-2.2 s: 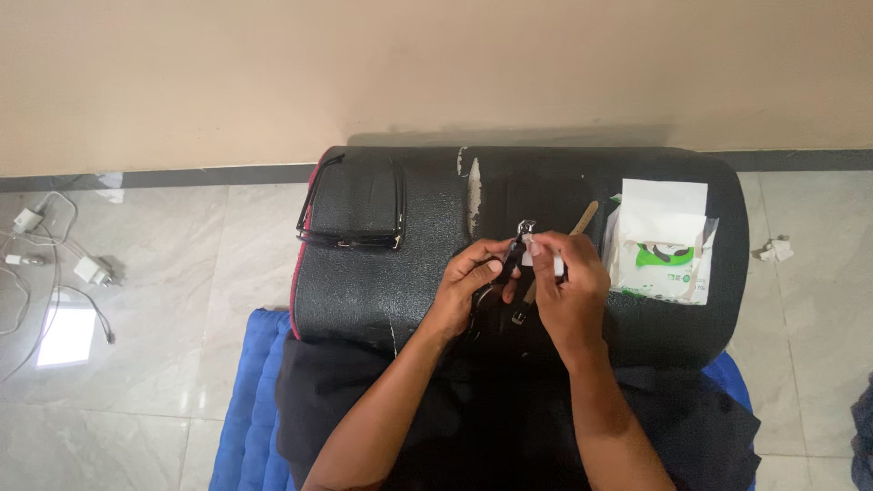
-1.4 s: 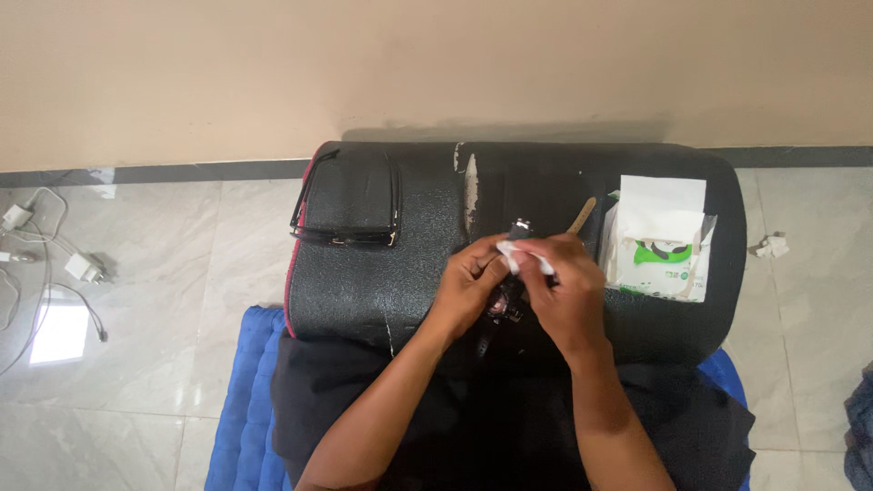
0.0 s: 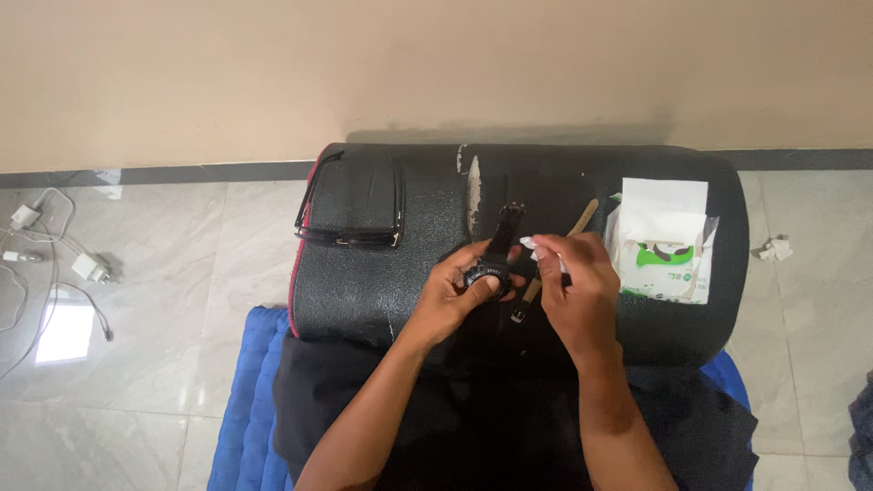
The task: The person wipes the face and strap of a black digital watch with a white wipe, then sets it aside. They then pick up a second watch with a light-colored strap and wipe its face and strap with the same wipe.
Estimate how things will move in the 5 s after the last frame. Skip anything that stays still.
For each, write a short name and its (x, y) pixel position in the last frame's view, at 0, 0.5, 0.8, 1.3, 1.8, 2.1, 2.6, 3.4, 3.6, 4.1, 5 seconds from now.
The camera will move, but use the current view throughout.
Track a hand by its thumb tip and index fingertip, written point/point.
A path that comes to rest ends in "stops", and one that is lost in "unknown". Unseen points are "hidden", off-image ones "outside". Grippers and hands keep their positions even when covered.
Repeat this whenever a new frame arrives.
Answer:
black digital watch: (488, 274) (494, 272) (492, 273) (489, 275) (497, 272) (504, 279) (494, 289) (495, 279) (496, 287) (498, 270) (479, 244)
white wipe: (536, 248) (527, 261) (516, 254) (501, 259) (529, 253) (525, 255) (511, 269) (514, 274) (507, 273) (517, 254) (496, 285)
left hand: (498, 282)/(504, 246) (503, 282)/(508, 247) (503, 282)/(508, 245) (506, 283)/(511, 247) (504, 284)/(512, 261) (505, 293)/(516, 270) (478, 272)/(494, 284) (480, 273)/(505, 281) (483, 277)/(508, 282) (484, 254)/(507, 249) (456, 243)/(488, 240)
right hand: (539, 248)/(538, 240) (523, 257)/(522, 248) (513, 262)/(512, 252) (505, 266)/(502, 256) (530, 247)/(530, 242) (527, 255)/(520, 245) (513, 277)/(505, 264) (513, 278)/(506, 270) (509, 281)/(504, 272) (518, 259)/(513, 248) (488, 286)/(494, 276)

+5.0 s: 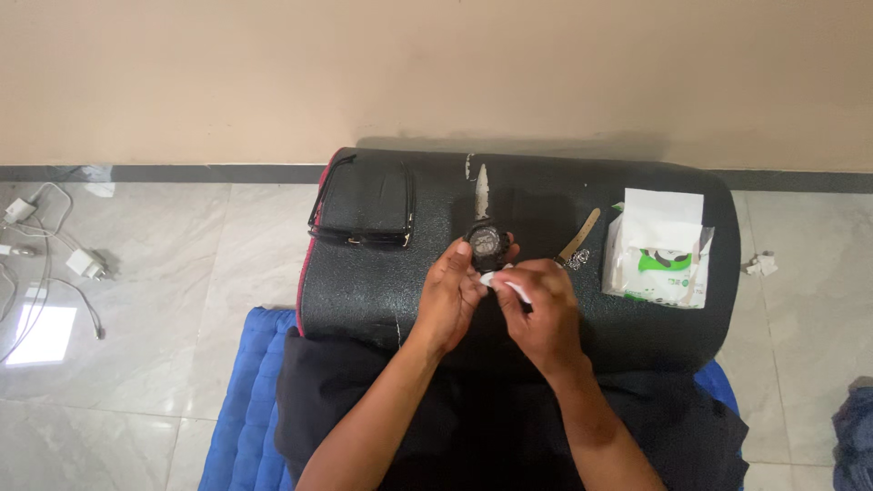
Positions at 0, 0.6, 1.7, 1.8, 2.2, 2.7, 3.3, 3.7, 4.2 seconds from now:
black digital watch: (486, 243) (493, 245) (492, 245) (491, 244) (496, 248) stops
white wipe: (502, 282) (543, 265) (527, 280) (520, 285) (546, 284) (548, 284) (550, 284) (549, 287) (551, 279)
left hand: (463, 241)/(494, 239) (469, 252)/(496, 237) (484, 267)/(482, 227) (482, 265)/(477, 225) (495, 272)/(484, 234) (499, 273)/(489, 240) (498, 275)/(494, 243) (499, 269)/(496, 240) (497, 277)/(497, 236)
right hand: (494, 283)/(500, 273) (533, 258)/(539, 255) (508, 273)/(519, 264) (501, 282)/(510, 272) (513, 270)/(525, 273) (517, 274)/(525, 281) (518, 276)/(528, 283) (517, 279)/(527, 287) (537, 273)/(538, 267)

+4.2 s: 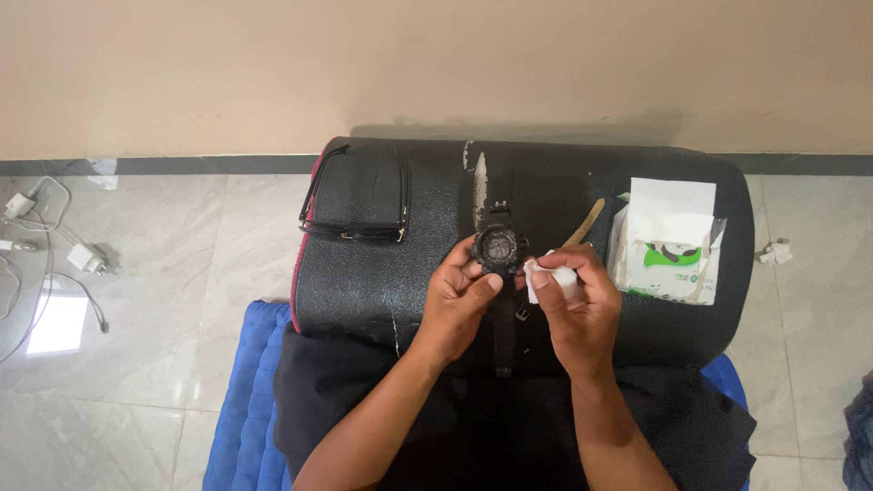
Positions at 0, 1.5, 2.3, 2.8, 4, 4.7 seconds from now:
white wipe: (551, 280) (551, 281) (551, 282) (558, 287) (553, 291) (562, 294)
right hand: (537, 274)/(538, 267) (538, 274)/(537, 269) (537, 273)/(535, 268) (539, 274)/(539, 280) (520, 283)/(532, 265) (530, 282)/(537, 273)

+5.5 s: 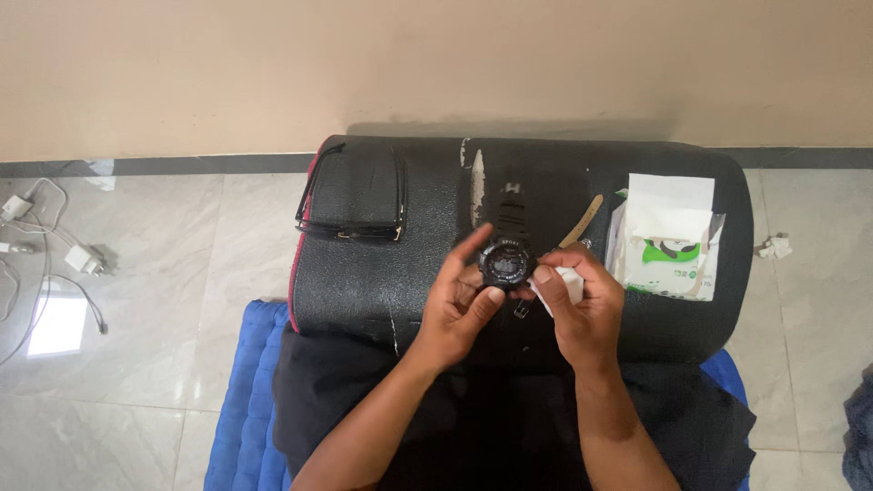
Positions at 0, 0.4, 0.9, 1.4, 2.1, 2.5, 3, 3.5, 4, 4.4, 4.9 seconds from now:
black digital watch: (506, 265) (511, 265) (510, 267) (502, 273) (503, 260) (502, 258) (497, 251) (497, 251) (496, 255) (494, 249) (492, 241)
white wipe: (562, 285) (561, 280) (560, 279) (557, 281) (538, 253) (533, 251) (524, 249) (520, 255) (520, 259) (525, 255) (492, 276)
left hand: (501, 290)/(486, 226) (502, 296)/(485, 254) (486, 286)/(487, 269) (478, 267)/(476, 252) (480, 259)/(495, 235) (480, 258)/(495, 240) (484, 260)/(491, 237) (490, 261)/(494, 239) (485, 256)/(497, 234) (469, 246)/(497, 233) (470, 244)/(487, 224)
right hand: (539, 272)/(536, 271) (540, 267)/(534, 264) (537, 266)/(532, 265) (536, 269)/(532, 265) (535, 255)/(529, 239) (530, 259)/(524, 245) (516, 256)/(516, 241) (518, 257)/(513, 245) (519, 258)/(516, 248) (527, 254)/(529, 243) (491, 282)/(490, 270)

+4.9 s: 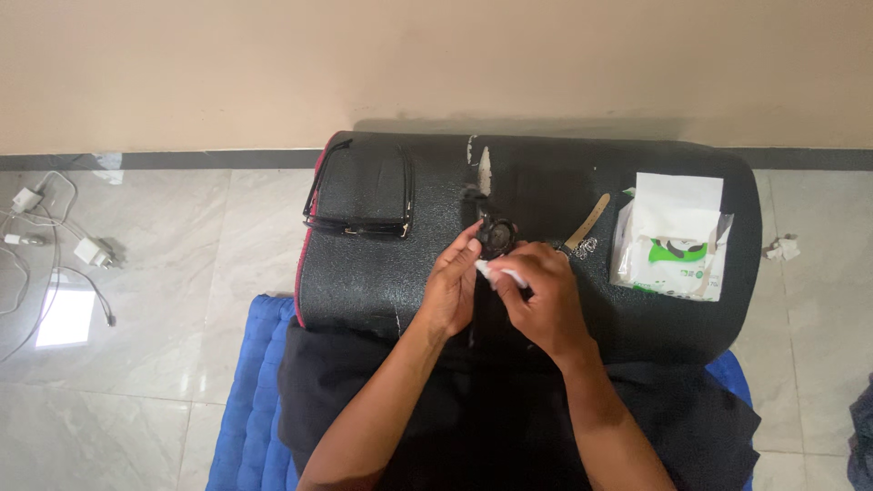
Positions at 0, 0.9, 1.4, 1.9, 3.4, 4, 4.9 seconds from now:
black digital watch: (496, 237) (493, 257) stops
white wipe: (496, 271) (497, 258) (505, 254) (503, 253) (495, 263) (501, 258) (492, 270)
left hand: (475, 240)/(492, 220) (476, 247)/(498, 225) (476, 245)/(503, 227) (476, 247)/(506, 230) (474, 245)/(502, 228) stops
right hand: (496, 278)/(495, 266) (502, 264)/(505, 253) (503, 253)/(509, 244) (503, 251)/(509, 251) (496, 271)/(502, 265) (499, 260)/(502, 247) (496, 280)/(498, 269)

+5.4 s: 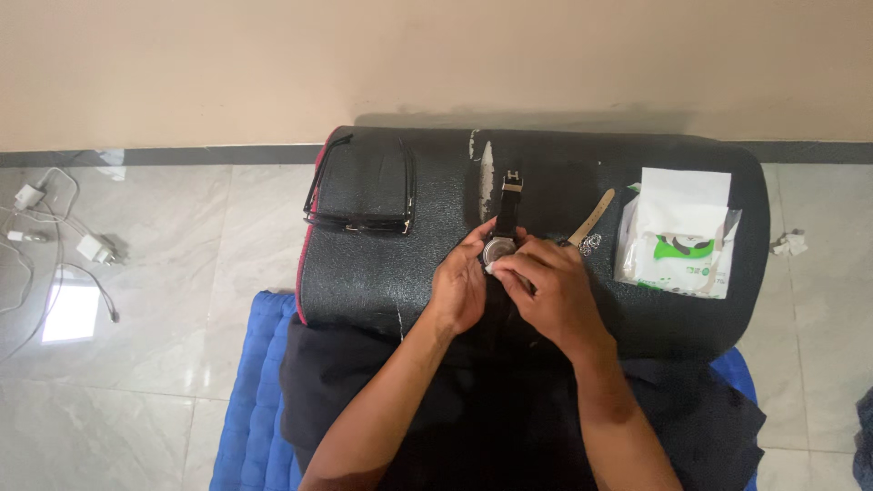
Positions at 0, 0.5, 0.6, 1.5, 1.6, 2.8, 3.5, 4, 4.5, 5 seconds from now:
black digital watch: (499, 251) (497, 249) (499, 246) (472, 228) (468, 225) (482, 236) (466, 208) (454, 213) (443, 219) (443, 219)
white wipe: (492, 269) (496, 268) (494, 274) (478, 289) (476, 294) (497, 270) (540, 246) (551, 254) (561, 261) (535, 263)
small watch with tan strap: (574, 240) (574, 240) (574, 240) (574, 240) (574, 240) (574, 240) (574, 240) (554, 256) (555, 252) (511, 252)
left hand: (477, 241)/(501, 219) (474, 237)/(500, 215) (474, 235)/(499, 213) (438, 218)/(470, 188) (432, 218)/(462, 187) (447, 229)/(474, 202) (490, 238)/(473, 198) (487, 235)/(467, 198) (510, 257)/(516, 235) (508, 243)/(523, 241)
right hand: (497, 273)/(499, 266) (498, 281)/(502, 271) (495, 286)/(498, 272) (477, 288)/(484, 282) (481, 283)/(488, 280) (492, 275)/(501, 271) (537, 245)/(546, 231) (558, 256)/(563, 252) (549, 262)/(567, 251) (520, 254)/(517, 251)

